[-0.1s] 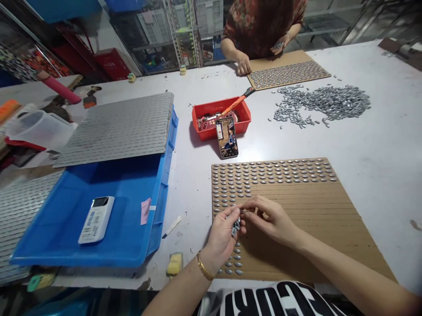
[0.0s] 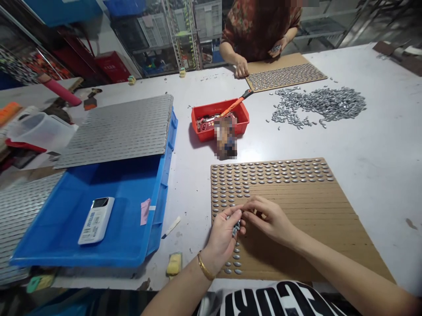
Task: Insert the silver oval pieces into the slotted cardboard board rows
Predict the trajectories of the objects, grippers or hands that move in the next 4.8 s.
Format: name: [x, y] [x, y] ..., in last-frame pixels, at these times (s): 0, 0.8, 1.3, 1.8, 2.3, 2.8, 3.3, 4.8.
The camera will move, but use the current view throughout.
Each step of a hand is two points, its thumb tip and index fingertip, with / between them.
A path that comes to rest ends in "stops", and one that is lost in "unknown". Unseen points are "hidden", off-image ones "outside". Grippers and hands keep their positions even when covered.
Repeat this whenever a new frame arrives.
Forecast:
handful of silver oval pieces: [236, 227] [259, 235] [254, 228] [256, 222] [251, 220] [253, 217] [256, 221] [252, 219]
left hand: [242, 210]/[244, 209] [271, 221]/[265, 221] [260, 212]/[260, 212] [258, 205]/[259, 211] [251, 207]/[253, 205] [259, 204]/[258, 201] [262, 205]/[266, 205] [260, 207]/[258, 206]
right hand: [248, 214]/[242, 213] [275, 226]/[272, 226] [274, 219]/[265, 219] [263, 191]/[256, 192] [260, 190]/[253, 192] [267, 204]/[260, 203] [268, 210]/[259, 205] [265, 207]/[261, 211]

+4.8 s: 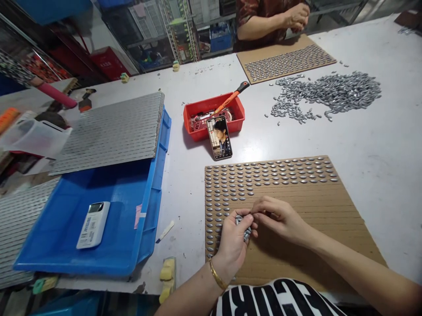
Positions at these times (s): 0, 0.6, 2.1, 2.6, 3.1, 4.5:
handful of silver oval pieces: [245, 227] [246, 230] [249, 230] [255, 230] [253, 227] [253, 234]
left hand: [253, 215]/[251, 212] [248, 215]/[249, 212] [253, 212]/[256, 211] [253, 210]/[255, 215] [254, 211]/[253, 210] [260, 216]/[261, 212]
right hand: [258, 215]/[255, 219] [262, 212]/[255, 212] [266, 215]/[256, 213] [265, 192]/[258, 193] [265, 200]/[257, 199] [265, 196]/[258, 197]

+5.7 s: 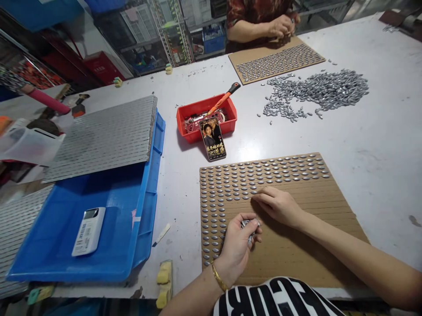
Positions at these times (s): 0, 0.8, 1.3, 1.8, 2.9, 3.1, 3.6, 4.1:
handful of silver oval pieces: [250, 231] [248, 228] [251, 227] [253, 230] [240, 232] [241, 230] [242, 225] [241, 230]
silver oval piece: [258, 223] [264, 222] [262, 216] [260, 187] hidden hidden hidden hidden
left hand: [259, 220]/[255, 218] [258, 214]/[252, 221] [259, 212]/[258, 220] [253, 214]/[255, 214] [249, 220]/[246, 218] [250, 218]/[246, 217] [253, 214]/[248, 212] [251, 215]/[250, 214]
right hand: [260, 200]/[255, 201] [262, 222]/[261, 222] [269, 216]/[266, 221] [270, 191]/[261, 190] [231, 140]/[217, 135] [242, 142]/[229, 135] [258, 214]/[255, 217] [253, 218]/[244, 215]

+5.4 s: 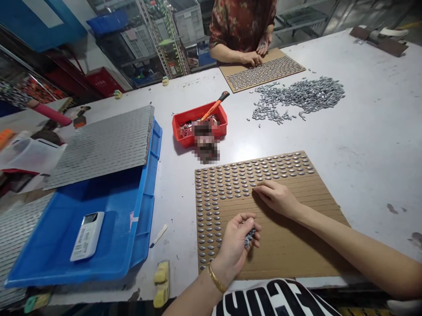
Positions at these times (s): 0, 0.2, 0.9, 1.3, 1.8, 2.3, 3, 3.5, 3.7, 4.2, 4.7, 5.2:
handful of silver oval pieces: [250, 236] [247, 235] [241, 228] [246, 226] [250, 227] [252, 220] [260, 211] [262, 217] [264, 217] [261, 218] [263, 217] [264, 221]
left hand: [253, 218]/[253, 218] [252, 215]/[253, 214] [249, 213]/[249, 211] [255, 214]/[251, 212] [249, 210]/[251, 213] [258, 204]/[257, 205] [263, 199]/[263, 196] [260, 204]/[263, 201] [260, 202]/[260, 203] [268, 202]/[268, 203] [265, 201]/[268, 201] [267, 210]/[266, 205]
right hand: [260, 192]/[254, 193] [258, 191]/[253, 192] [258, 190]/[257, 195] [262, 215]/[258, 218] [261, 195]/[256, 197] [268, 207]/[260, 206] [270, 192]/[265, 191] [266, 185]/[260, 187] [268, 185]/[261, 184] [276, 205]/[269, 205] [272, 205]/[266, 203] [271, 195]/[266, 196]

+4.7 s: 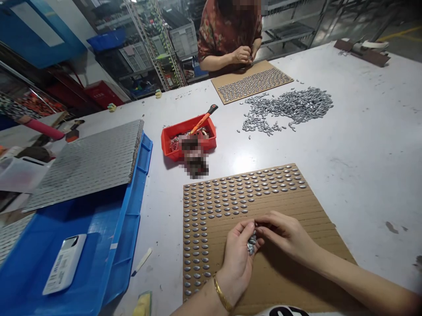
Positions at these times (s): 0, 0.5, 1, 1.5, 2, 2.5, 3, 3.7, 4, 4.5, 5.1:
handful of silver oval pieces: [252, 243] [254, 247] [246, 253] [240, 246] [250, 252] [246, 246] [250, 248] [251, 247] [249, 244] [250, 241] [257, 236]
silver oval piece: hidden hidden hidden hidden hidden [250, 228] [254, 226] [252, 210] [253, 209] hidden hidden
left hand: [254, 224]/[258, 223] [257, 234]/[256, 228] [245, 236]/[251, 234] [240, 231]/[244, 230] [252, 237]/[252, 234] [250, 233]/[250, 227] [254, 231]/[255, 230] [253, 233]/[252, 231] [248, 231]/[251, 226] [251, 226]/[254, 218] [254, 220]/[259, 213]
right hand: [262, 228]/[256, 226] [261, 215]/[257, 216] [254, 210]/[252, 210] [263, 210]/[258, 211] [260, 209]/[252, 209] [261, 210]/[251, 209] [258, 228]/[257, 229] [258, 212]/[254, 215] [259, 213]/[254, 215] [259, 232]/[254, 233] [268, 225]/[259, 222]

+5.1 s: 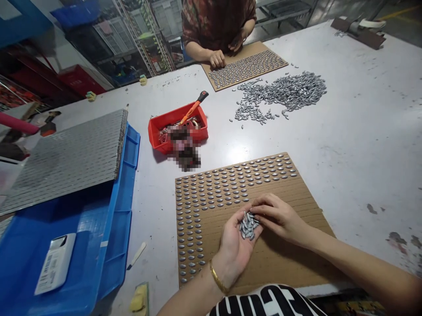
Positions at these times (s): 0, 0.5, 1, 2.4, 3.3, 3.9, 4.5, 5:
handful of silver oval pieces: [249, 226] [251, 227] [251, 229] [246, 229] [246, 228] [246, 231] [249, 233] [244, 234]
left hand: [246, 211]/[251, 204] [250, 212]/[257, 207] [249, 213]/[253, 210] [250, 214]/[250, 210] [238, 209]/[248, 208] [254, 222]/[250, 214] [248, 217]/[252, 214] [253, 218]/[252, 219]
right hand: [259, 215]/[251, 213] [265, 218]/[252, 217] [261, 194]/[255, 194] [261, 205]/[256, 206] [259, 207]/[250, 201] [262, 208]/[256, 207] [260, 201]/[256, 203] [259, 217]/[254, 216]

